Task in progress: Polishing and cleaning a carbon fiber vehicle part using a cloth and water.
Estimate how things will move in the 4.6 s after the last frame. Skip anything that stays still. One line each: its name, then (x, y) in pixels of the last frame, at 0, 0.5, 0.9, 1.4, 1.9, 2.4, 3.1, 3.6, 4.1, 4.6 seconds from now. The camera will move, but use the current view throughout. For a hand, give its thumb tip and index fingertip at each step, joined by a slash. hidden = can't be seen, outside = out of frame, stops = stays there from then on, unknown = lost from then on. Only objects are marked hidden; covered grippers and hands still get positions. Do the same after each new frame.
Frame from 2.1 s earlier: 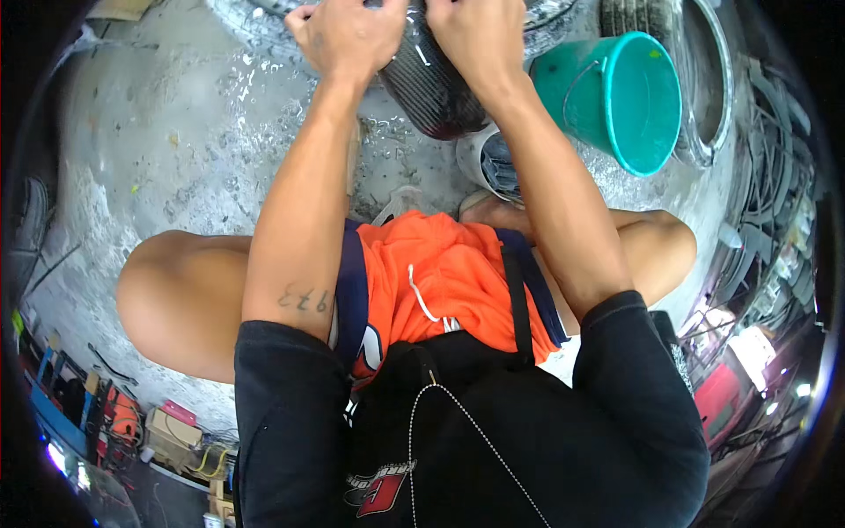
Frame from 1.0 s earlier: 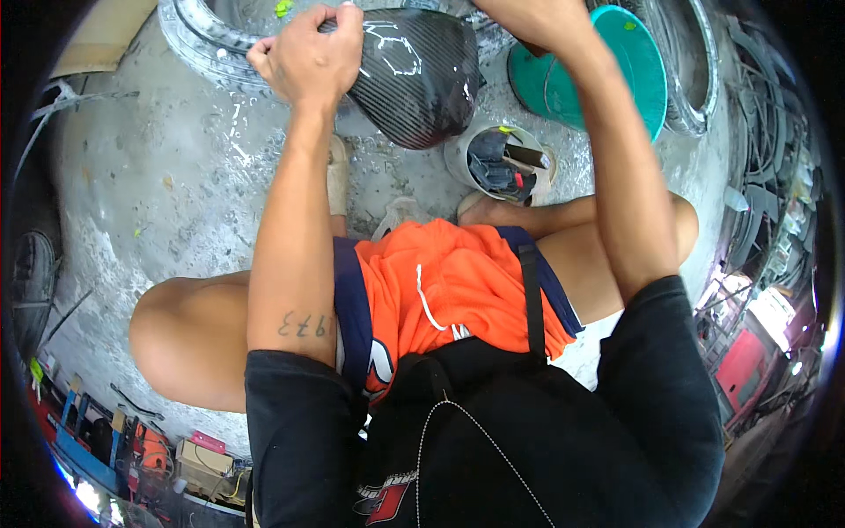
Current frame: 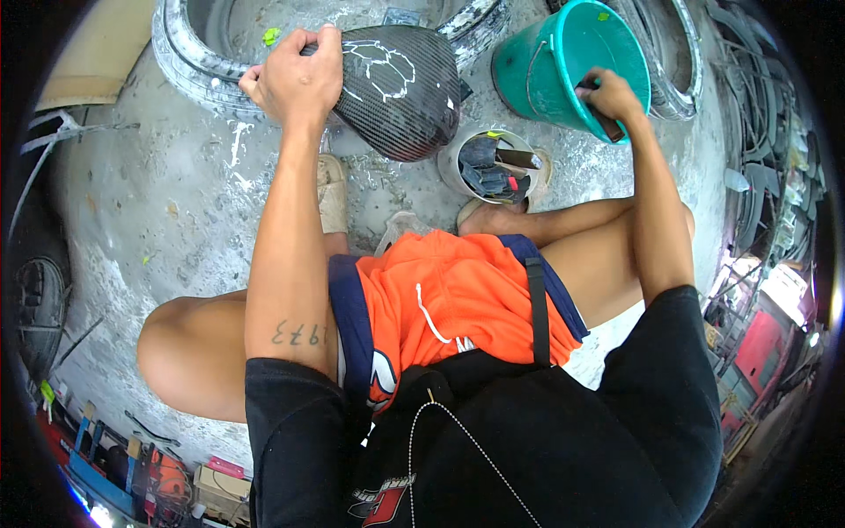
carbon fiber mirror cover: (393, 87) (419, 69) (422, 65) (421, 69) (426, 67) (402, 61) (431, 72) (432, 74) (427, 55) (417, 48)
wooden sanding block wrapped in sandpaper: (601, 111) (537, 35) (460, 33) (448, 91) (444, 74) (439, 58) (549, 68) (523, 48) (475, 16) (467, 42)
left hand: (332, 29)/(322, 43) (358, 17)/(349, 31) (430, 93)/(405, 6) (414, 110)/(400, 38) (418, 94)/(400, 19) (401, 108)/(380, 34) (407, 95)/(427, 23) (406, 96)/(439, 45) (431, 57)/outside (432, 83)/(437, 7)
right hand: (578, 91)/(585, 81) (523, 33)/(525, 13) (442, 26)/outside (430, 91)/(443, 53) outside (433, 54)/(446, 16) (550, 75)/(541, 55) (525, 22)/(505, 5) (480, 19)/outside (457, 37)/(467, 10)

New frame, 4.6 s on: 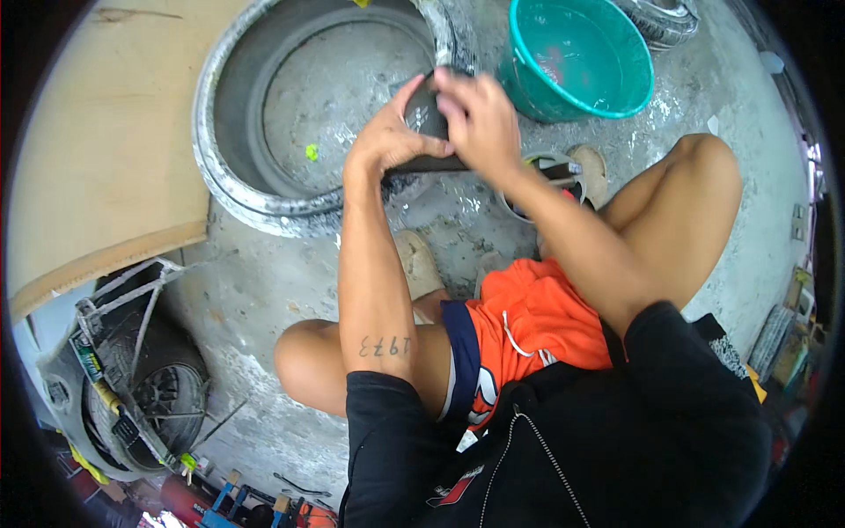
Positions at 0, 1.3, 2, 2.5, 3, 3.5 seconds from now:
carbon fiber mirror cover: (425, 125) (447, 121) (448, 117) (439, 129) (450, 119) (446, 117)
wooden sanding block wrapped in sandpaper: (456, 103) (463, 71) (470, 66) (466, 129) (485, 84) outside
right hand: (446, 103)/(438, 76) (452, 65)/(446, 42) (465, 61)/(464, 42) (456, 125)/(450, 98) (478, 76)/(478, 57) outside

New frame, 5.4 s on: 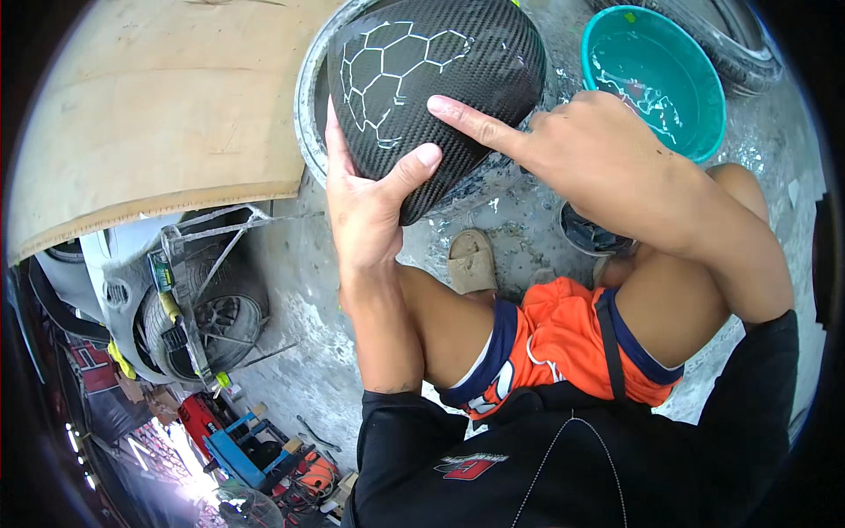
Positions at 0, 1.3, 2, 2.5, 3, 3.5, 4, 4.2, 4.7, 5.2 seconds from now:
carbon fiber mirror cover: (429, 92) (442, 91) (452, 88) (451, 100) (476, 101) (484, 99) (481, 100) (496, 116) stops
wooden sanding block wrapped in sandpaper: hidden (530, 166) (531, 159) (579, 94) (588, 187) (597, 194) (613, 174) (635, 156) (629, 162) (628, 186)
left hand: (445, 153)/(363, 82) (446, 148)/(383, 81) (465, 163)/(365, 73) (453, 163)/(402, 72) (460, 152)/(506, 129) (479, 158)/(518, 131) (485, 175)/(390, 83) (495, 198)/(386, 88) (495, 197)/(369, 85) (485, 193)/(385, 92)
right hand: (555, 153)/(439, 103) (552, 148)/(451, 96) (553, 136)/(438, 83) (604, 93)/(503, 8) (604, 226)/(520, 105) (609, 229)/(557, 125) (647, 212)/(555, 89) (678, 194)/(554, 81) (692, 213)/(557, 79) (683, 241)/(552, 75)

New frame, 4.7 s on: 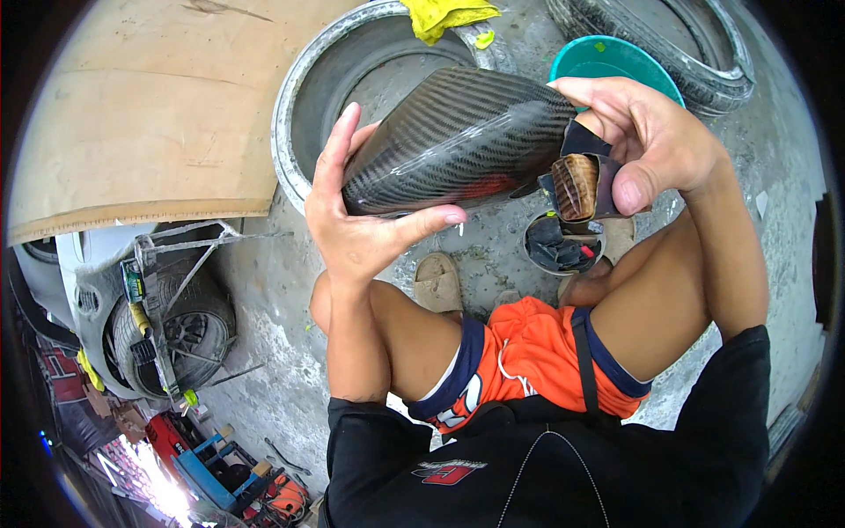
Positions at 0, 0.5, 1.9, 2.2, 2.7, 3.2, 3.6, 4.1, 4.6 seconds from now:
carbon fiber mirror cover: (459, 143) (465, 143) (451, 132) (454, 132) (450, 129) (438, 149) (449, 176) (460, 171) (470, 173)
wooden sanding block wrapped in sandpaper: (586, 181) (585, 202) (613, 141) (617, 140) (608, 166) (547, 204) (518, 238) (579, 110) (541, 123)
left hand: (461, 217)/(349, 107) (452, 213)/(363, 115) (355, 139)/(363, 121) (345, 138)/(363, 122) (350, 139)/(363, 120) (350, 110)/(366, 117) (397, 110)/(391, 118) (401, 118)/(397, 127) (407, 130)/(402, 149)
right hand: (643, 220)/(523, 107) (636, 245)/(518, 103) (637, 160)/(578, 39) (639, 170)/(570, 38) (620, 222)/(546, 54) (543, 232)/(505, 114) (502, 251)/(503, 173) (558, 124)/(564, 95) (531, 128)/(526, 104)

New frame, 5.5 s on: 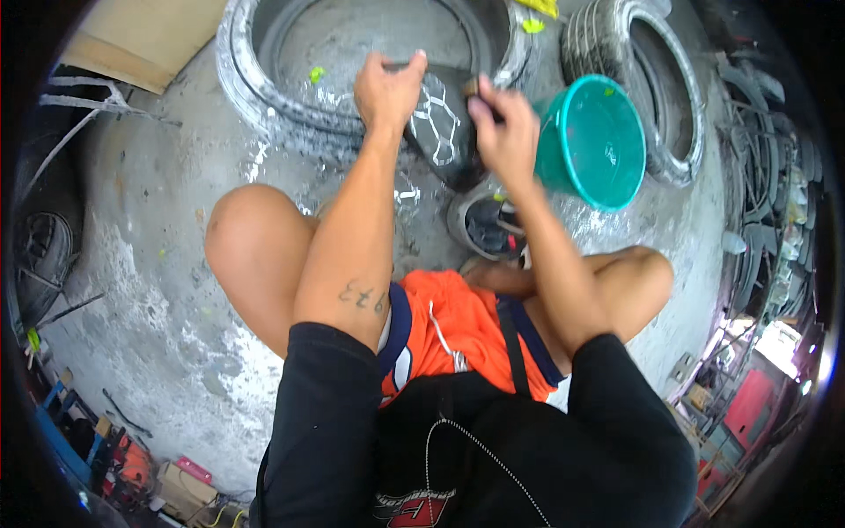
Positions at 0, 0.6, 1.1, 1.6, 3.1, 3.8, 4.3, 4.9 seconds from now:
wooden sanding block wrapped in sandpaper: (486, 106) (489, 121) (491, 163) (499, 109) (480, 142) (495, 73) (482, 108) (480, 138)
left hand: (425, 57)/(392, 66) (420, 61)/(387, 71) (411, 61)/(377, 74) (417, 60)/(384, 69) (413, 64)/(378, 73) (415, 55)/(379, 57) (422, 61)/(387, 68) (420, 52)/(378, 58)
right hand: (476, 103)/(483, 81) (480, 115)/(490, 94) (479, 144)/(491, 118) (488, 112)/(498, 88) (473, 132)/(481, 105) (486, 81)/(492, 61) (474, 109)/(479, 88) (469, 130)/(472, 106)

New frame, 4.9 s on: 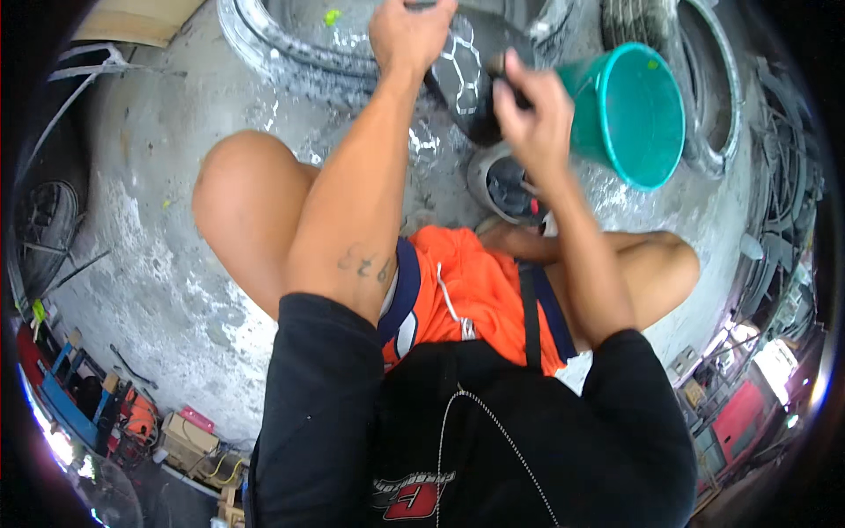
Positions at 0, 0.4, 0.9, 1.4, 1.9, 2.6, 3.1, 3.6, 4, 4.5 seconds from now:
carbon fiber mirror cover: (470, 73) (469, 73) (485, 69) (483, 67) (462, 73) (364, 28) (418, 29) (465, 40) (500, 48) (529, 63)
wooden sanding block wrapped in sandpaper: (512, 90) (508, 81) (533, 44) (542, 22) (598, 32) (732, 90) (740, 103) stops
left hand: outside outside/(411, 5) outside/(417, 1) outside outside/(405, 6) outside unknown
right hand: (500, 79)/(505, 54) (497, 68)/(498, 40) (507, 45)/(516, 22) (528, 26)/(539, 8) outside unknown

